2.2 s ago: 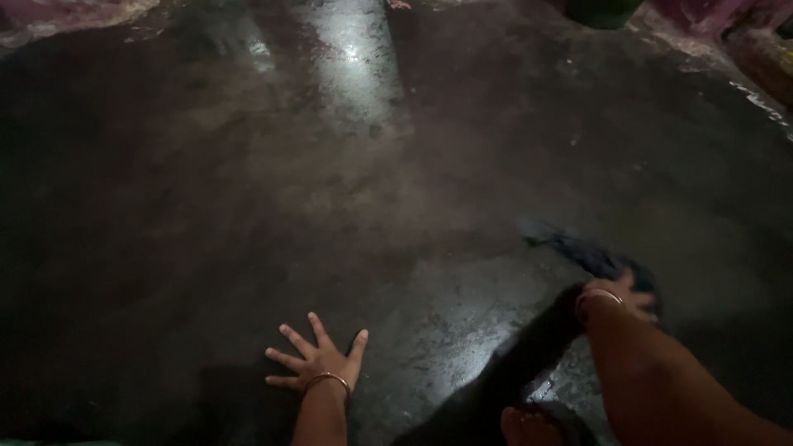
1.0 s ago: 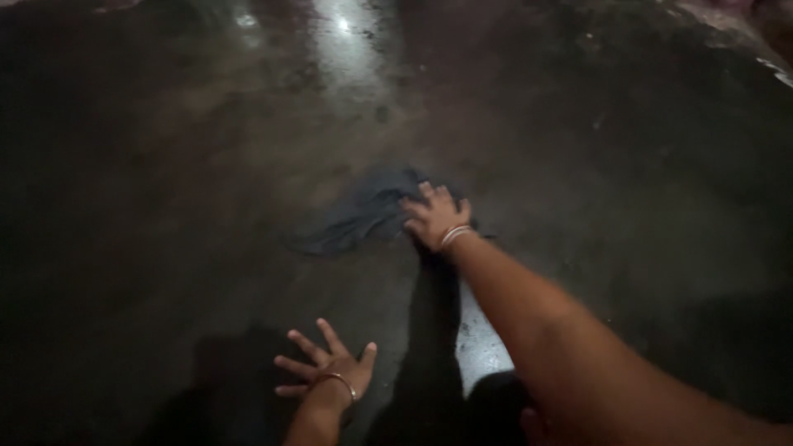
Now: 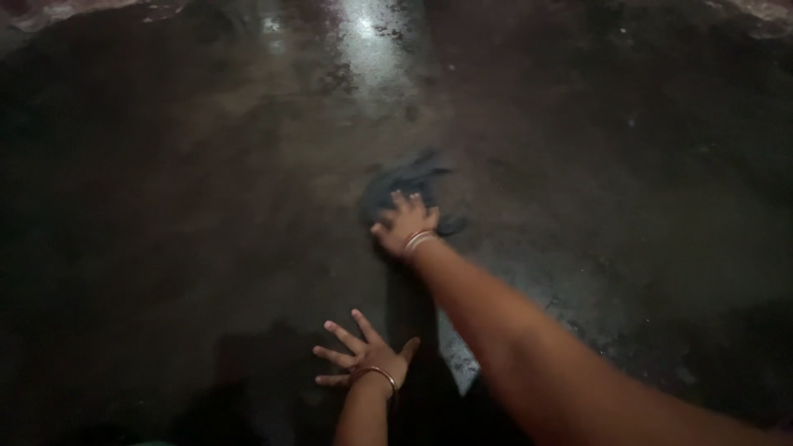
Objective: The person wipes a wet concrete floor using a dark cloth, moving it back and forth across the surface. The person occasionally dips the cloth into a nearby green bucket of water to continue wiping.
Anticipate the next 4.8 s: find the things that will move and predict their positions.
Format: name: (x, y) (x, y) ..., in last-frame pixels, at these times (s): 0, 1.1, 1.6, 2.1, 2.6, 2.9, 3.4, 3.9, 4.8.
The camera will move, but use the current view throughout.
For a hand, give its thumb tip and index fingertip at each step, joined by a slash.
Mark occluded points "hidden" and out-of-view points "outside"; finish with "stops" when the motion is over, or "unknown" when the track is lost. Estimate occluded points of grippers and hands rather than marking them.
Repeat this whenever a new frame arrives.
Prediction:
dark blue cloth: (403, 193) (635, 212) (425, 246) (431, 219) (562, 178) (403, 189) (285, 310) (408, 240) (486, 281)
left hand: (419, 339)/(355, 313) (425, 346)/(357, 317) (423, 346)/(357, 315) (422, 347)/(352, 317) (421, 334)/(353, 318) (426, 335)/(359, 320) (367, 313)/(326, 298) (384, 339)/(349, 312) (312, 379)/(288, 363)
right hand: (377, 228)/(384, 210) (617, 230)/(644, 228) (399, 297)/(404, 280) (450, 231)/(451, 212) (539, 186)/(552, 178) (384, 218)/(385, 205) (321, 348)/(301, 345) (441, 246)/(430, 231) (445, 315)/(454, 291)

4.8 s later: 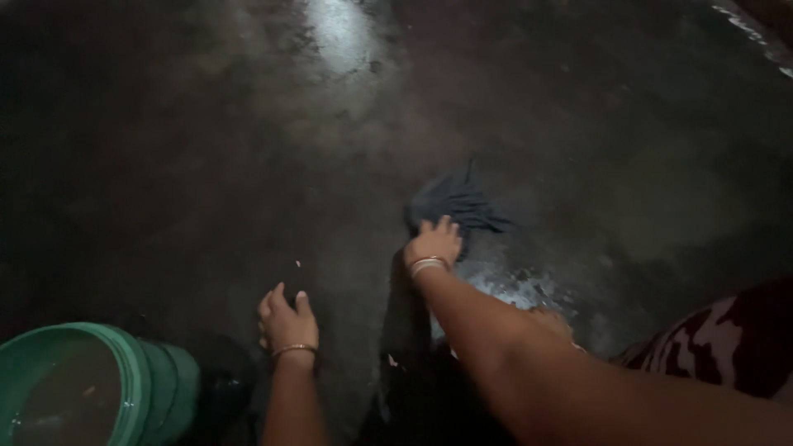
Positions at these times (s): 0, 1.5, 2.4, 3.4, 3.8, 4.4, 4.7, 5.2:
dark blue cloth: (452, 208) (359, 292) (550, 188) (379, 182) (574, 192) (379, 223) (344, 248) (476, 151)
left hand: (303, 296)/(280, 287) (316, 237)/(308, 232) (382, 277)/(335, 241) (332, 213)/(314, 193) (327, 195)/(310, 179) (316, 205)/(307, 195) (300, 212)/(287, 201) (258, 182)/(247, 175)
right hand: (418, 242)/(425, 221) (367, 374)/(348, 365) (517, 184)/(538, 174) (378, 209)/(370, 187) (577, 191)/(574, 181) (339, 254)/(337, 226) (312, 304)/(297, 295) (475, 171)/(481, 154)

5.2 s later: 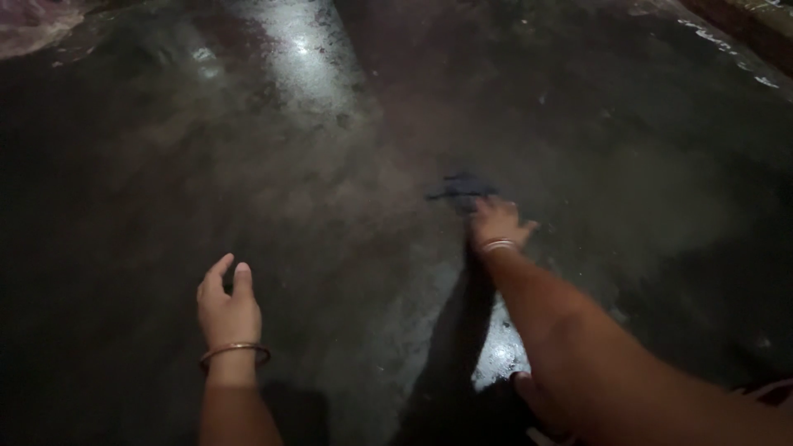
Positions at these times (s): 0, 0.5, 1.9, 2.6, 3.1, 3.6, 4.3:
dark blue cloth: (471, 196) (469, 194) (636, 251) (375, 270) (304, 308) (327, 352) (512, 254)
left hand: (243, 265)/(231, 256) (259, 276)/(249, 268) (358, 221)/(356, 213) (169, 340)/(174, 325) (146, 365)/(154, 346) (234, 261)/(240, 247) (247, 248)/(255, 234)
right hand: (473, 217)/(477, 199) (428, 208)/(430, 186) (586, 255)/(602, 249) (329, 288)/(330, 266) (263, 380)/(254, 343) (325, 408)/(305, 385) (474, 262)/(497, 250)

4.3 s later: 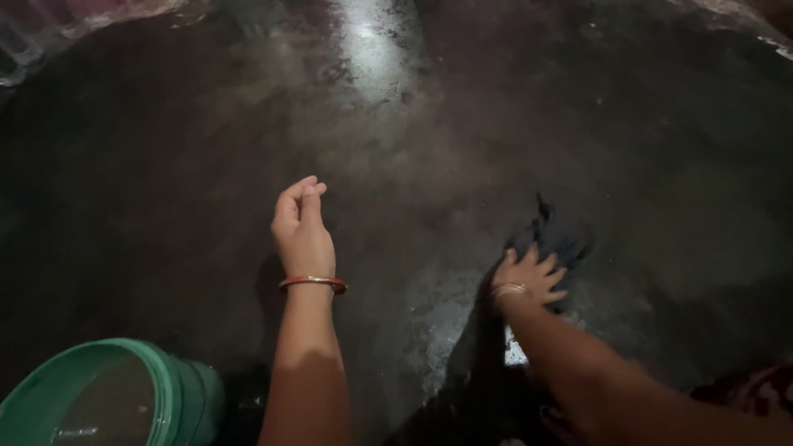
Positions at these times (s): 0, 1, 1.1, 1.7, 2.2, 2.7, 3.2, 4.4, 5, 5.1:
dark blue cloth: (546, 248) (435, 212) (480, 191) (597, 257) (388, 238) (295, 274) (434, 147) (514, 225) (527, 217) (529, 209)
left hand: (309, 187)/(317, 178) (362, 186)/(368, 182) (379, 181)/(384, 178) (413, 171)/(420, 170) (315, 222)/(325, 215) (239, 215)/(249, 208) (307, 198)/(312, 196) (351, 134)/(356, 129) (338, 137)/(344, 134) (336, 136)/(341, 133)
right hand: (508, 250)/(532, 243) (424, 237)/(427, 209) (471, 216)/(477, 190) (557, 232)/(573, 235) (348, 287)/(352, 260) (286, 325)/(272, 310) (420, 169)/(428, 150) (472, 229)/(502, 216) (492, 192)/(525, 194) (493, 182)/(524, 184)

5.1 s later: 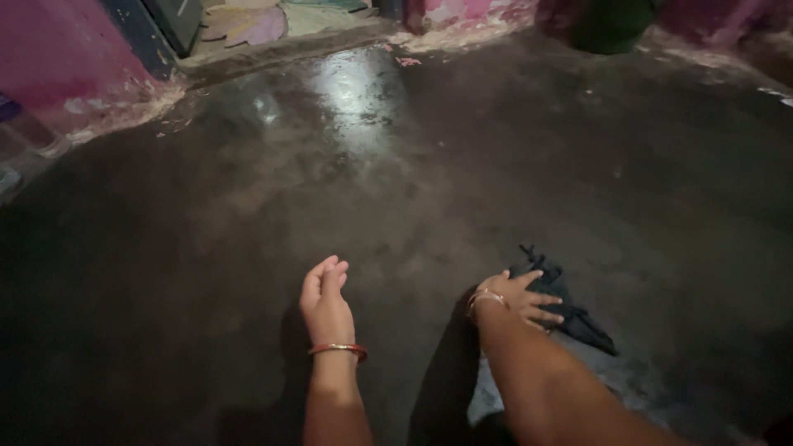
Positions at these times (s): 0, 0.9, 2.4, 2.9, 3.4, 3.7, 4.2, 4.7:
dark blue cloth: (551, 301) (337, 296) (648, 332) (432, 255) (316, 326) (364, 318) (542, 278) (432, 319)
left hand: (329, 266)/(335, 256) (288, 271)/(296, 264) (428, 249)/(436, 242) (253, 270)/(264, 258) (242, 266)/(254, 254) (237, 252)/(246, 240) (306, 221)/(314, 210) (301, 235)/(306, 228)
right hand: (507, 272)/(541, 271) (295, 352)/(286, 321) (587, 296)/(621, 298) (393, 262)/(399, 249) (319, 400)/(301, 377) (409, 344)/(397, 327) (535, 296)/(536, 288) (432, 287)/(419, 287)

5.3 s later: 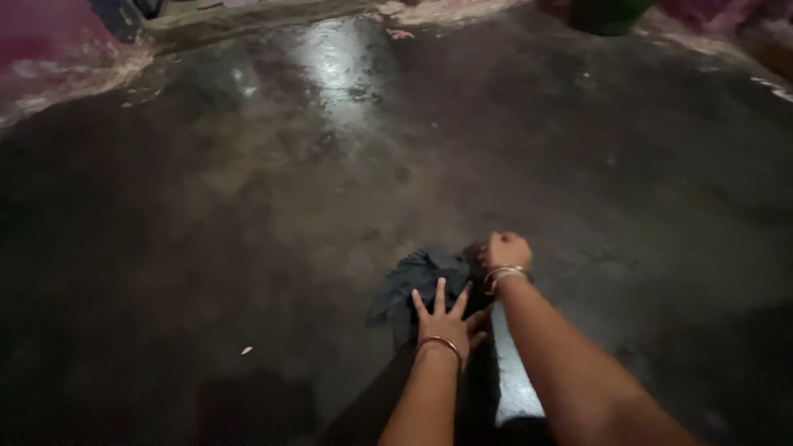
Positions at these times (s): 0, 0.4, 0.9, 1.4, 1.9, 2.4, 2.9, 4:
dark blue cloth: (424, 292) (298, 293) (146, 445) (228, 333) (327, 324) (234, 379) outside (327, 357)
left hand: (484, 334)/(486, 301) (346, 296)/(328, 270) (206, 396)/(163, 392) (256, 331)/(222, 309) (366, 335)/(349, 312) (273, 395)/(252, 374) outside (347, 343)/(342, 334)
right hand: (494, 232)/(490, 235) (414, 277)/(420, 257) (408, 328)/(422, 280) (411, 352)/(433, 290) (414, 339)/(433, 296) (416, 338)/(437, 297) (406, 350)/(431, 300) (407, 351)/(431, 300)

